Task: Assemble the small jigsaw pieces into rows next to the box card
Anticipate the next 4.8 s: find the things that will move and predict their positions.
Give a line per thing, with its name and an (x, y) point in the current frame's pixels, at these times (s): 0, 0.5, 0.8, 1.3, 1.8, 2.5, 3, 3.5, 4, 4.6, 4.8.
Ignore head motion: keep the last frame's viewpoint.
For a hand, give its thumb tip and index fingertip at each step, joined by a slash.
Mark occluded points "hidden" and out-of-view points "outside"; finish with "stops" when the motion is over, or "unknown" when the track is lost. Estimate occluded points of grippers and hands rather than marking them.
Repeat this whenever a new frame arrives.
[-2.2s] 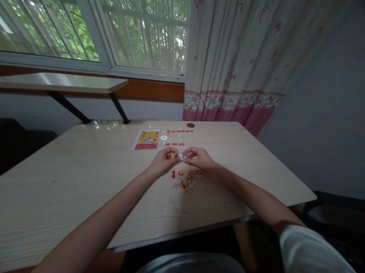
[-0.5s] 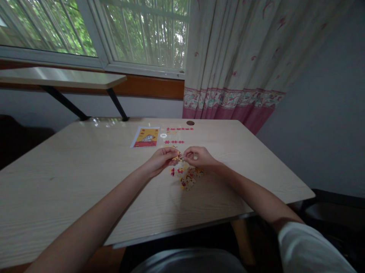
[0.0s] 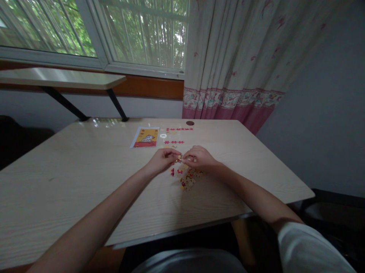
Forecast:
yellow jigsaw piece: (180, 158) (181, 157) (179, 156) (178, 153) (179, 154) (188, 144) (189, 139) (181, 133) stops
yellow jigsaw piece with red spot: hidden hidden hidden hidden hidden hidden (173, 162) (173, 162) (175, 162) (176, 157) (174, 153)
left hand: (180, 158)/(181, 155) (179, 159)/(180, 153) (177, 155)/(179, 151) (176, 154)/(178, 150) (180, 156)/(178, 151) (178, 157)/(179, 153) (174, 164)/(175, 161) (174, 164)/(176, 163) (175, 163)/(177, 164) (177, 160)/(179, 159) (176, 152)/(176, 151)
right hand: (183, 162)/(183, 160) (183, 157)/(184, 157) (183, 157)/(183, 157) (182, 160)/(182, 158) (183, 155)/(182, 155) (191, 146)/(191, 145) (191, 136)/(191, 136) (183, 133)/(183, 132) (181, 133)/(180, 132) (184, 145)/(182, 144) (183, 148)/(181, 147)

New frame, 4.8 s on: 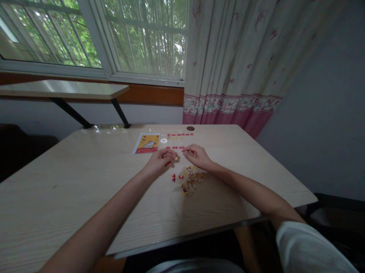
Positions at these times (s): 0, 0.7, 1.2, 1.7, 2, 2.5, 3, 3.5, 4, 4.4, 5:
yellow jigsaw piece with red spot: (176, 159) (179, 160) (190, 146) (187, 138) stops
white and yellow jigsaw piece: hidden hidden hidden hidden hidden hidden (183, 168) (182, 166) (184, 164) (193, 149) (184, 150)
left hand: (177, 157)/(177, 157) (178, 157)/(178, 156) (176, 158)/(175, 158) (176, 160)/(177, 160) (176, 160)/(177, 160) (176, 161)/(177, 162) (185, 177)/(187, 172) (182, 167)/(183, 167) (184, 165)/(184, 163) (177, 167)/(178, 167) (178, 167)/(178, 168)
right hand: (184, 154)/(182, 152) (180, 161)/(180, 155) (190, 149)/(189, 144) (187, 138)/(187, 136) (186, 139)/(186, 137) (188, 141)/(188, 139) (188, 172)/(185, 167) (188, 169)/(185, 167) (187, 165)/(187, 164) (196, 150)/(196, 150) (187, 150)/(186, 150)

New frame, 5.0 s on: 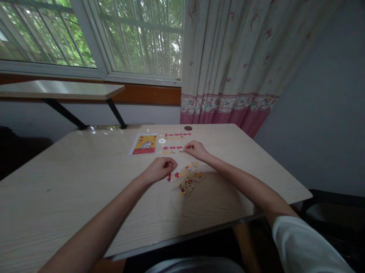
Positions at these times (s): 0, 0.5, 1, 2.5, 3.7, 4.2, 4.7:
white jigsaw piece with dark lines: hidden hidden (187, 167) (185, 162) (186, 151) stops
right hand: (185, 150)/(184, 150) (185, 152)/(184, 152) (190, 171)/(187, 167) (189, 163)/(188, 162) (189, 151)/(189, 151) stops

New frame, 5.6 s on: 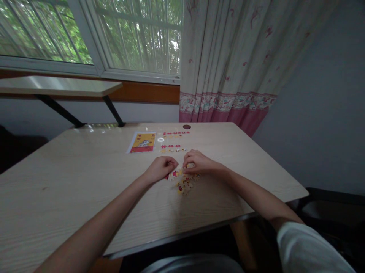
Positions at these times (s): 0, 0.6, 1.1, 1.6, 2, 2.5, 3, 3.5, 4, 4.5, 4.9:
red jigsaw piece with dark marking: (184, 167) (181, 163) (182, 159) (189, 145) (184, 144) stops
white jigsaw piece with black pattern: hidden hidden hidden hidden (175, 167) (177, 165) (177, 162) (179, 159) (193, 142) (190, 149) (190, 149)
left hand: (176, 166)/(178, 167) (181, 164)/(180, 167) (178, 161)/(178, 164) (177, 168)/(178, 167) (176, 168)/(177, 167) (176, 166)/(176, 167) (175, 159)/(175, 164) (176, 158)/(176, 164) (172, 161)/(173, 165) stops
right hand: (184, 173)/(184, 169) (182, 167)/(182, 163) (185, 160)/(185, 159) (192, 146)/(192, 146) (187, 144)/(187, 145) (189, 145)/(189, 145) (182, 162)/(181, 161) (184, 159)/(184, 158) (197, 143)/(197, 143) (193, 149)/(192, 149) (193, 149)/(193, 150)

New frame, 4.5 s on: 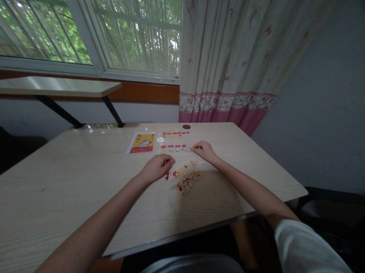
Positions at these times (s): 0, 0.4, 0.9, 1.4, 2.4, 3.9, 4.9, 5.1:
yellow jigsaw piece with red mark: (186, 166) (186, 166) (186, 166) (185, 167) (178, 159) (184, 136) stops
long red jigsaw segment: (167, 176) (167, 176) (167, 176) (167, 176) (167, 176) (167, 176) (176, 156) (178, 156)
left hand: (173, 162)/(174, 165) (173, 162)/(174, 166) (173, 162)/(174, 166) (175, 163)/(175, 167) (176, 160)/(175, 163) (169, 179)/(169, 177) (173, 157)/(172, 157) (174, 157)/(172, 158)
right hand: (192, 149)/(192, 149) (193, 149)/(193, 150) (187, 164)/(188, 161) (186, 169)/(186, 167) (181, 163)/(180, 157) (186, 138)/(186, 136) (180, 157)/(180, 156) (181, 158)/(181, 157)

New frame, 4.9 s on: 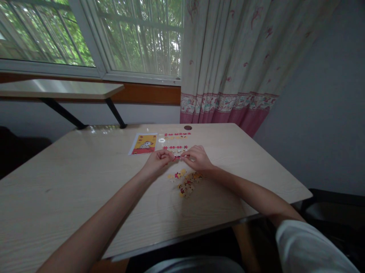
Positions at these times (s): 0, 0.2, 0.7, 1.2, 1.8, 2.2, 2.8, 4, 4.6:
long red jigsaw segment: (178, 157) (180, 158) (192, 143) (193, 144) (192, 147) stops
plain yellow jigsaw piece: hidden hidden (182, 172) (182, 172) (182, 172) (181, 173) (180, 159) (190, 150) (199, 141)
left hand: (175, 158)/(173, 158) (176, 159)/(174, 159) (179, 169)/(178, 168) (175, 169)/(175, 171) (176, 170)/(175, 174) (179, 177)/(179, 174) (179, 161)/(177, 162) (178, 161)/(178, 162) (174, 165)/(174, 167)
right hand: (182, 158)/(182, 157) (183, 159)/(182, 158) (196, 144)/(195, 144) (195, 144)/(195, 144) (195, 146)/(195, 146) (197, 147)/(195, 147) (183, 163)/(182, 158) (192, 155)/(190, 149) (200, 145)/(198, 139)

